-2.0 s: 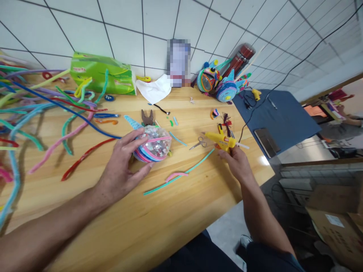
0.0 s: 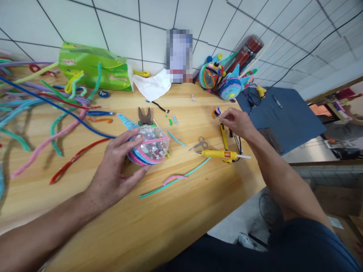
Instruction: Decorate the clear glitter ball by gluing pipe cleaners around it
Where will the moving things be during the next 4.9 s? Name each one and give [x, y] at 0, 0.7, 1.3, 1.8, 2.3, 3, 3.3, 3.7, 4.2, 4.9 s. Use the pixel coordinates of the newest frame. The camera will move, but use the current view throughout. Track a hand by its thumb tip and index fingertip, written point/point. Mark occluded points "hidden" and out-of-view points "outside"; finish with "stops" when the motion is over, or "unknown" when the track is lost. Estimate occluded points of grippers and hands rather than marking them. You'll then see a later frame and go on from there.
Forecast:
yellow hot glue gun: [222, 155] [222, 155] [222, 155] [222, 155] [221, 154] [217, 100] [209, 102] [216, 104] [215, 102] [208, 101]
right hand: [220, 119]/[221, 120] [210, 105]/[212, 106] [197, 95]/[193, 97] [225, 99]/[223, 99] [215, 161]/[213, 151] [211, 108]/[212, 114] [206, 109]/[209, 116] [212, 111]/[214, 116] [211, 110]/[213, 116] [204, 108]/[207, 115]

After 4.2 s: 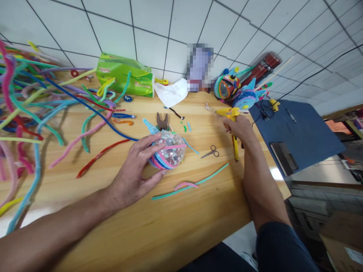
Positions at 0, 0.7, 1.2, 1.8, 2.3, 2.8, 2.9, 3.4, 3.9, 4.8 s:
yellow hot glue gun: [229, 113] [222, 111] [220, 109] [219, 109] [228, 111] [232, 110] [231, 113] [230, 110] [229, 112] [233, 112]
right hand: [224, 120]/[226, 125] [217, 117]/[220, 124] [216, 116]/[217, 121] [215, 115]/[216, 118] [224, 118]/[227, 124] [224, 116]/[227, 123] [225, 120]/[227, 126] [223, 116]/[225, 122] stops

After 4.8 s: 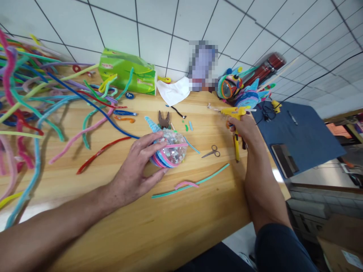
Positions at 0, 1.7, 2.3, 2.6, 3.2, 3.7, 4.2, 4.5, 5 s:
yellow hot glue gun: [235, 112] [237, 109] [233, 112] [233, 110] [236, 111] [232, 107] [224, 108] stops
right hand: [226, 118]/[228, 123] [226, 115]/[226, 121] [227, 119]/[227, 125] [226, 117]/[227, 123] [226, 116]/[227, 122] [222, 112]/[223, 118] [219, 114]/[221, 118] stops

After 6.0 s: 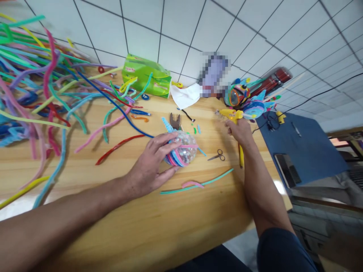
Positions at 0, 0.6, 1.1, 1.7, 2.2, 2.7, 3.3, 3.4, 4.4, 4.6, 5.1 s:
yellow hot glue gun: [233, 115] [232, 116] [230, 115] [232, 114] [229, 116] [233, 116] [238, 116] [240, 117] [223, 126] [220, 128] [220, 128]
left hand: [176, 163]/[181, 145] [175, 163]/[182, 144] [176, 163]/[183, 144] [179, 166]/[170, 146] [175, 164]/[179, 136] stops

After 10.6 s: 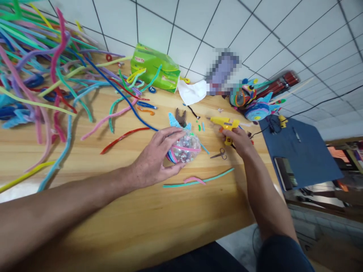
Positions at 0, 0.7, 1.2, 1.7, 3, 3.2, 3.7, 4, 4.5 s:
yellow hot glue gun: [226, 125] [236, 111] [236, 113] [240, 113] [239, 114] [238, 114] [224, 119] [221, 120] [222, 122]
right hand: [222, 131]/[222, 132] [228, 116]/[230, 118] [233, 115]/[232, 117] [236, 116]/[236, 118] [232, 119]/[233, 121] [230, 120]/[233, 122] [224, 125]/[227, 122] [225, 127]/[226, 124] [226, 129]/[226, 126]

